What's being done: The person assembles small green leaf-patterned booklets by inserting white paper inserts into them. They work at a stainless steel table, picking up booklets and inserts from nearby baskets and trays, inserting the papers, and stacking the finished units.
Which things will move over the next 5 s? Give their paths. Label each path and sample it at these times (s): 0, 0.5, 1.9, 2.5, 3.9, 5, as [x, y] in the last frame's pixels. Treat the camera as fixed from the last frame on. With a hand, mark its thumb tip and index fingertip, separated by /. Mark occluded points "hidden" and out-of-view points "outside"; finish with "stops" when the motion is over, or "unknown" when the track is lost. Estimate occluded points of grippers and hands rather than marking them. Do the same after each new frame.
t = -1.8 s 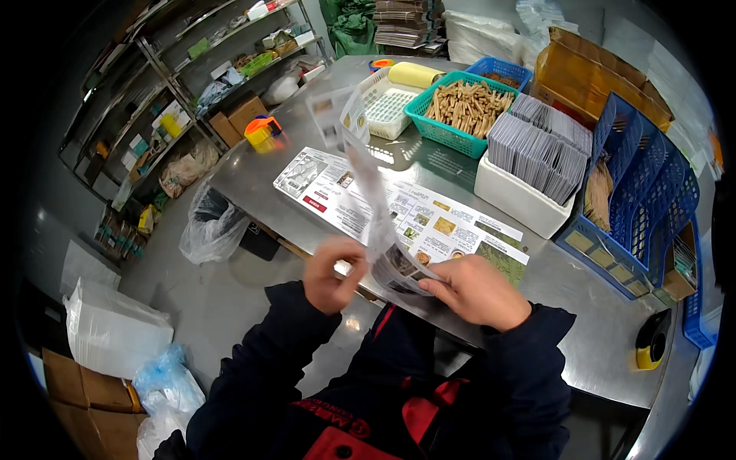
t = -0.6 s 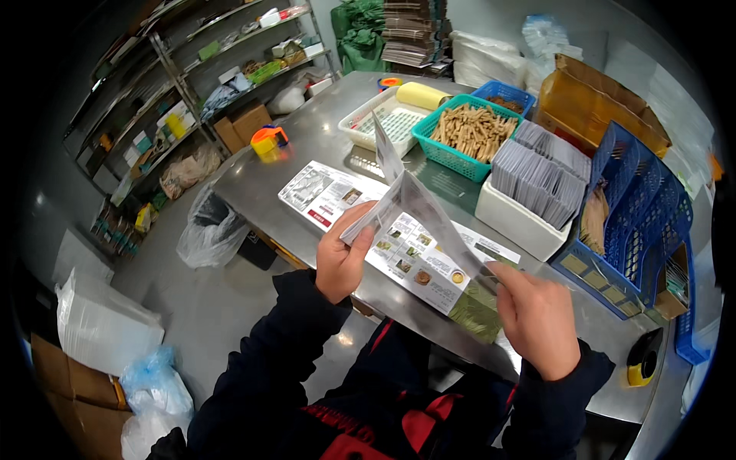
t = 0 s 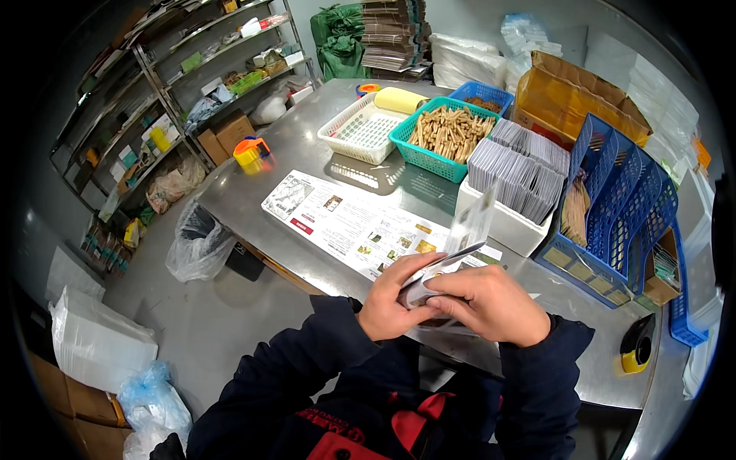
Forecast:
green leaf-patterned folding leaflet: [446, 262] [447, 251] [449, 306] [449, 318] [438, 324] [549, 319]
left hand: [441, 308]/[433, 255] [414, 282]/[416, 266] [425, 311]/[437, 275] [432, 312]/[426, 308] [415, 280]/[433, 281] [433, 322]/[445, 302]
right hand: [437, 307]/[431, 295] [476, 262]/[487, 262] [472, 310]/[462, 297] [526, 280]/[498, 275] [466, 312]/[470, 307] [572, 312]/[580, 308]

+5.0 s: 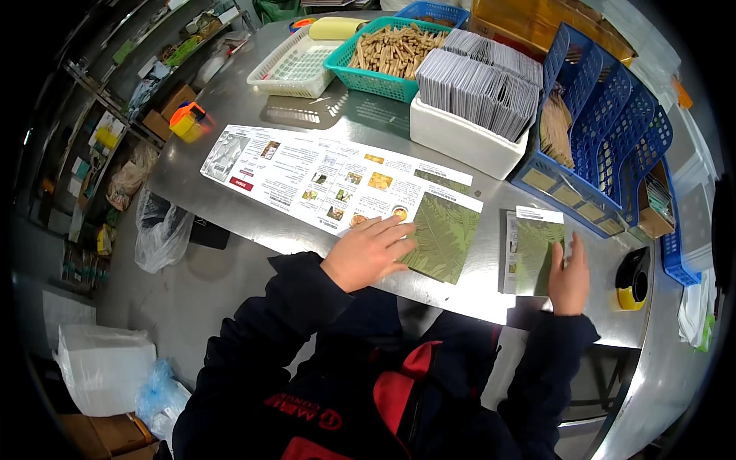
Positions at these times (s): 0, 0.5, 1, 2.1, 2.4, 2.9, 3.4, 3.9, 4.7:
green leaf-patterned folding leaflet: [333, 191] [367, 219] [372, 240] [342, 211] [323, 228] [309, 254] [319, 255] [326, 262] [379, 317]
left hand: [401, 268]/[411, 243] [404, 295]/[412, 286] [404, 291]/[392, 238] [308, 262]/[306, 226] [278, 280]/[281, 260] [305, 272]/[281, 250] [305, 274]/[298, 249] [331, 288]/[340, 280] [374, 320]/[357, 304]
right hand: [561, 244]/[569, 238] [501, 259]/[462, 244] [442, 281]/[418, 253] [357, 244]/[355, 231] [338, 234]/[339, 222] [298, 252]/[280, 235] [353, 255]/[353, 244] [349, 251]/[330, 230] [402, 320]/[404, 289]

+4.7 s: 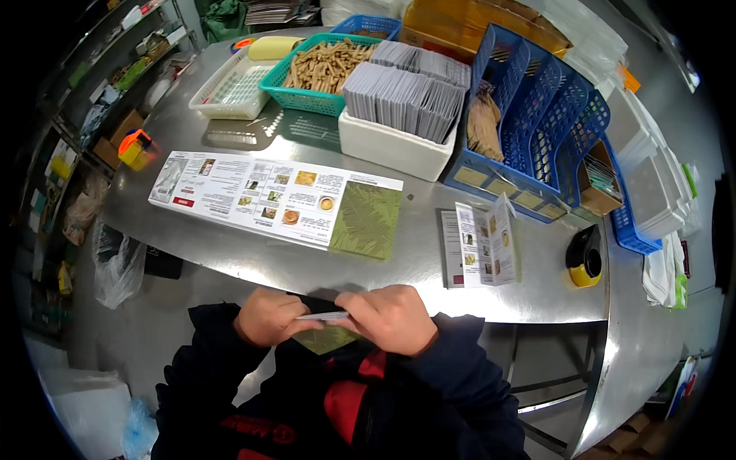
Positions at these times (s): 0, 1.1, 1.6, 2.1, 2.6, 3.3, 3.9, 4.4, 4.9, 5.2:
green leaf-patterned folding leaflet: [481, 244] [470, 294] [460, 259] [476, 248] [486, 297] [509, 140] [459, 112] [443, 110] [436, 117] [438, 115]
green leaf-patterned folding leaflet: [324, 325] [455, 239] [463, 249] [472, 260] [477, 305] [507, 133] [454, 108] [437, 107] [430, 116] [433, 115]
row of folded white leaflets: [403, 100] [403, 100] [403, 100] [403, 100] [403, 100] [383, 87] [384, 84] [380, 84] [382, 83] [392, 100]
left hand: [319, 328]/[300, 316] [443, 235]/[427, 229] [450, 240]/[433, 220] [455, 264]/[455, 236] [466, 297]/[470, 281] [422, 127]/[428, 117] [414, 126]/[420, 112] [407, 127]/[414, 113] [407, 121]/[411, 107] [352, 70]/[346, 68]
right hand: [342, 324]/[338, 294] [479, 290]/[486, 279] [474, 259]/[493, 245] [475, 274]/[490, 248] [488, 317]/[503, 253] [542, 133]/[536, 122] [472, 87]/[480, 85] [438, 84]/[441, 78] [426, 95]/[432, 103] [430, 93]/[428, 97]

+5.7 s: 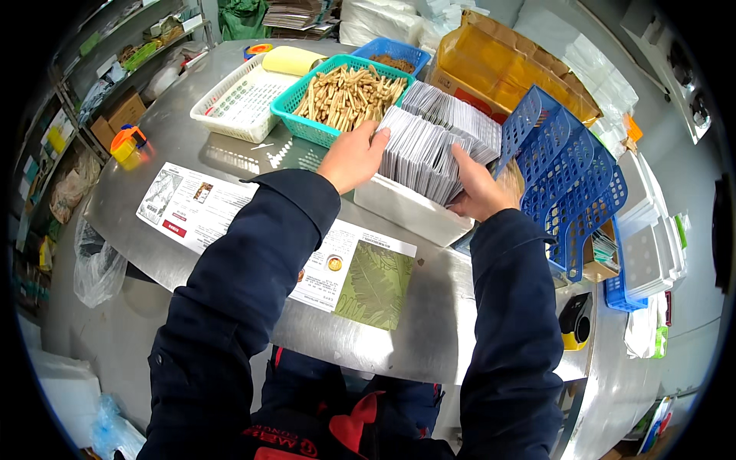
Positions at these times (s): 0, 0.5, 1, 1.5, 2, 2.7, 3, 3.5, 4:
green leaf-patterned folding leaflet: [230, 221] [230, 221] [230, 221] [230, 221] [230, 221] [230, 221] [230, 221] [230, 221] [274, 226]
row of folded white leaflets: [421, 154] [419, 153] [422, 154] [425, 155] [428, 158] [434, 162] stops
left hand: [387, 131]/[377, 130] [396, 139]/[379, 134] [396, 140]/[376, 133] [398, 142]/[378, 128] [365, 154]/[360, 138] [332, 250]/[335, 233] [321, 303]/[324, 271] [312, 306]/[321, 284] [298, 285]/[303, 278]
right hand: [455, 144]/[445, 158] [453, 149]/[442, 160] [465, 137]/[454, 149] [469, 136]/[451, 154] [483, 144]/[487, 170] [489, 156]/[491, 171] [472, 218]/[468, 213] [401, 360]/[395, 347] [430, 315]/[403, 313]

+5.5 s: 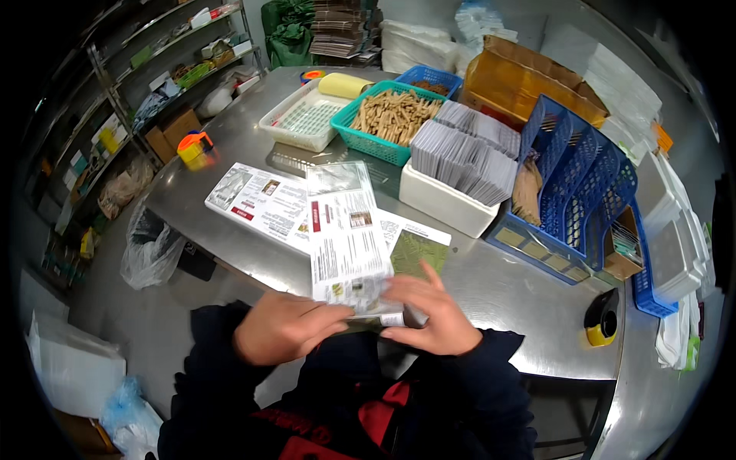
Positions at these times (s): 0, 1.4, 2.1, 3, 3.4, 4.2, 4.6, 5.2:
green leaf-patterned folding leaflet: [348, 253] [354, 300] [410, 299] [464, 313] [554, 265] [498, 166] [484, 176] [502, 186]
row of folded white leaflets: [463, 161] [463, 161] [463, 161] [463, 161] [447, 144] [446, 141] [445, 141] [459, 162]
left hand: [340, 327]/[345, 310] [350, 314]/[375, 288] [351, 303]/[379, 285] [406, 310]/[385, 290] [502, 204]/[511, 190] [472, 185]/[474, 174] [476, 188]/[485, 171] [414, 192]/[421, 181]
right hand: [389, 335]/[391, 292] [394, 252]/[364, 237] [423, 273]/[422, 268] [444, 315]/[434, 292] [568, 274]/[568, 260] [517, 160]/[518, 155] [494, 151]/[492, 175] [513, 159]/[514, 186]

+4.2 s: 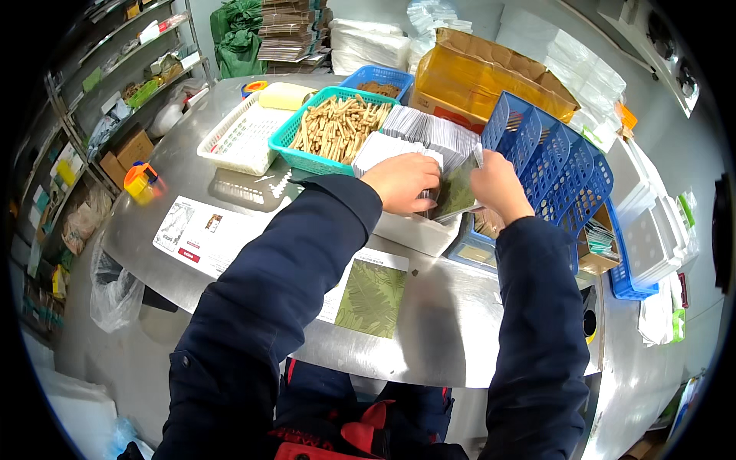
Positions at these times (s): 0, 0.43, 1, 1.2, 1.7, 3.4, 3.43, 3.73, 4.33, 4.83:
green leaf-patterned folding leaflet: [459, 186] [448, 200] [467, 203] hidden hidden hidden hidden hidden hidden hidden
row of folded white leaflets: [398, 156] [397, 157] [414, 179] [414, 179] [414, 179] [414, 179] [414, 179] [414, 179] [414, 179] hidden
left hand: [430, 204]/[431, 192] [434, 207]/[443, 187] [363, 227]/[369, 213] [251, 241]/[252, 232] [236, 333]/[235, 330] [237, 376]/[235, 361] [228, 370]/[225, 353] [280, 370]/[288, 361] [273, 398]/[273, 392] outside
right hand: [480, 171]/[480, 164] [453, 161]/[452, 187] [475, 168]/[478, 196] [451, 219]/[453, 227] [412, 377]/[404, 370] [394, 399]/[395, 378] [393, 399]/[395, 378] [388, 397]/[390, 374] [342, 403]/[338, 396] [216, 373]/[225, 377]

